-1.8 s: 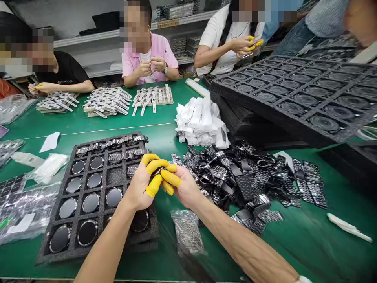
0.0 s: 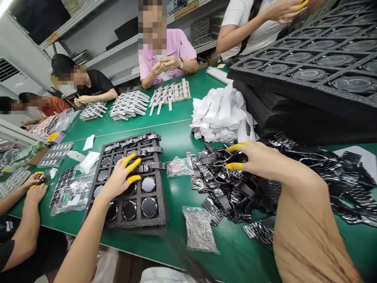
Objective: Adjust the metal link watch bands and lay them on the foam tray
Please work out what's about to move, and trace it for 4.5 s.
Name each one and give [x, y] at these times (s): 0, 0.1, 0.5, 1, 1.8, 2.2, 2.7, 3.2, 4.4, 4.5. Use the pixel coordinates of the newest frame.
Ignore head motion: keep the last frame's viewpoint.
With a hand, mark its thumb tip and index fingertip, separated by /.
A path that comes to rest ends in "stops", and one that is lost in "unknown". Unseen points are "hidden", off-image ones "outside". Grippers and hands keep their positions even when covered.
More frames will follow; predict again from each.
black metal link watch band: hidden hidden [258, 168] [188, 161] [181, 160] [183, 159] [179, 161] [179, 161] [200, 159] [198, 159]
left hand: [138, 173]/[142, 162] [134, 172]/[138, 163] [149, 175]/[151, 158] [195, 167]/[196, 177] [184, 166]/[187, 170] [180, 158]/[183, 164] [177, 157]/[181, 155] [177, 157]/[180, 156] [148, 189]/[149, 184] [148, 186]/[150, 183]
right hand: [229, 161]/[228, 151] [232, 159]/[229, 153] [249, 149]/[246, 150] [197, 166]/[195, 163] [198, 221]/[200, 227] [191, 174]/[190, 170] [184, 158]/[184, 147] [181, 156]/[183, 148] [202, 146]/[200, 151] [198, 147]/[196, 153]

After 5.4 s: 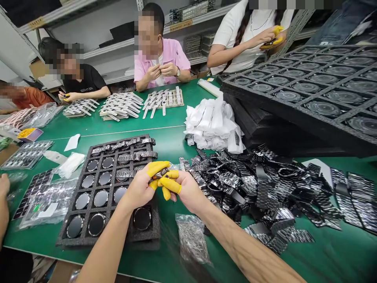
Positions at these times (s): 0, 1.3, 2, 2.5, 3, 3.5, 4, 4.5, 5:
black metal link watch band: [170, 175] [167, 182] [176, 177] [149, 184] [153, 181] [166, 176] [165, 171] [165, 176] [163, 180]
round black watch case: [160, 173] [157, 178] [164, 181] [139, 172] [143, 173] [159, 174] [157, 177] [155, 181] [155, 177]
left hand: [160, 179]/[171, 168] [164, 182]/[169, 171] [176, 191]/[168, 173] [156, 170]/[154, 164] [159, 175]/[161, 164] [161, 181]/[163, 159] [156, 179]/[162, 161] [171, 183]/[172, 175] [153, 178]/[166, 165]
right hand: [160, 180]/[162, 187] [162, 174]/[166, 184] [172, 168]/[174, 166] [192, 229]/[192, 237] [188, 215]/[198, 222] [170, 168]/[177, 170] [168, 168]/[173, 166] [168, 176]/[170, 166] [164, 179]/[164, 187]

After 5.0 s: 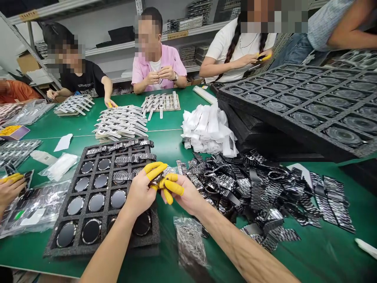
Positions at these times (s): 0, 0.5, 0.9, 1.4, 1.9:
round black watch case: [156, 180] [158, 180] [159, 177] [160, 182] [148, 181]
left hand: [153, 181]/[167, 168] [151, 183]/[169, 170] [156, 183]/[169, 167] [164, 184]/[171, 174] [153, 173]/[152, 158]

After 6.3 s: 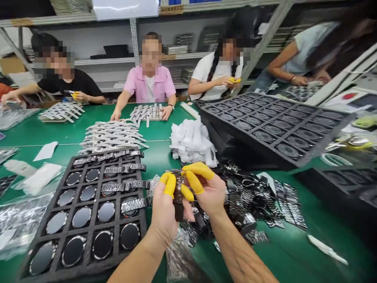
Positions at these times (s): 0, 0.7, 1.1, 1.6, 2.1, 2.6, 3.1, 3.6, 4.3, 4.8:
black metal link watch band: [178, 193] [180, 196] [186, 199] [219, 184] [199, 182] [189, 183] [166, 193] [163, 195] [159, 191] [171, 193]
round black watch case: [106, 212] [106, 212] [106, 212] [106, 214] [106, 215] [101, 208] [158, 185] [157, 191] [153, 192] [154, 188]
left hand: [178, 173]/[177, 179] [179, 177]/[184, 194] [185, 185]/[190, 200] [121, 208]/[117, 194] [105, 221]/[108, 210] [106, 205]/[105, 203] [148, 193]/[167, 176] [144, 198]/[164, 180] [155, 194]/[166, 180] unknown
right hand: [185, 173]/[182, 171] [185, 182]/[174, 171] [194, 189]/[181, 186] [230, 172]/[217, 173] [201, 168]/[196, 175] [191, 172]/[184, 179] [161, 194]/[161, 203] [158, 197]/[161, 209] [162, 189]/[161, 200] [169, 186]/[159, 187]

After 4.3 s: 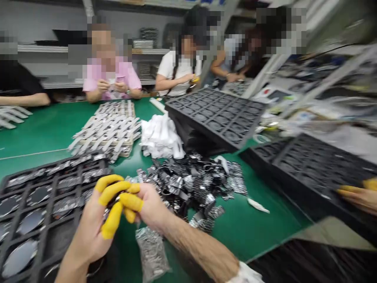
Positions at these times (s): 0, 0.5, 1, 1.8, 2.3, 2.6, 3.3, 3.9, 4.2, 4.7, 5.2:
black metal link watch band: [121, 198] [135, 198] [134, 188] [107, 202] [132, 184] [130, 182] [127, 192] [127, 191] [124, 196] [126, 193] [125, 197]
round black watch case: [113, 201] [114, 197] [119, 190] [99, 192] [122, 194] [117, 195] [116, 195] [109, 192] [116, 193] [118, 189] [118, 194]
right hand: [119, 197]/[124, 207] [125, 193]/[122, 193] [132, 179]/[135, 178] [142, 228]/[144, 229] [145, 181]/[145, 184] [136, 184]/[132, 185] [131, 189]/[129, 180] [137, 177]/[135, 182] [120, 200]/[125, 207] [124, 189]/[128, 197] [125, 191]/[128, 201]

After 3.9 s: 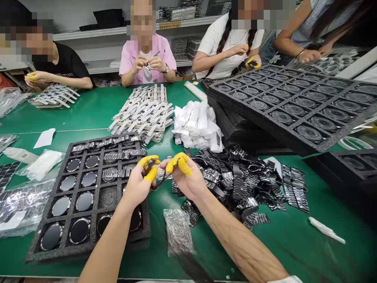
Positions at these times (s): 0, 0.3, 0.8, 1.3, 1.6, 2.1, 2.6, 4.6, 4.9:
black metal link watch band: [165, 173] [161, 177] [163, 174] [165, 178] [168, 181] [113, 191] [111, 198] stops
round black watch case: [150, 170] [155, 172] [157, 169] [160, 173] [158, 175] [104, 196] hidden [105, 203] [105, 203]
left hand: [160, 171]/[160, 161] [149, 178]/[165, 162] [153, 176]/[167, 161] [162, 177]/[169, 165] [157, 175]/[162, 158] [98, 196]/[112, 188] [104, 207]/[112, 195] [160, 168]/[168, 169] [155, 169]/[166, 181]
right hand: [177, 161]/[171, 166] [159, 180]/[160, 187] [163, 171]/[163, 179] [163, 172]/[163, 182] [168, 172]/[161, 171] [134, 196]/[126, 192] [149, 182]/[146, 171] unknown

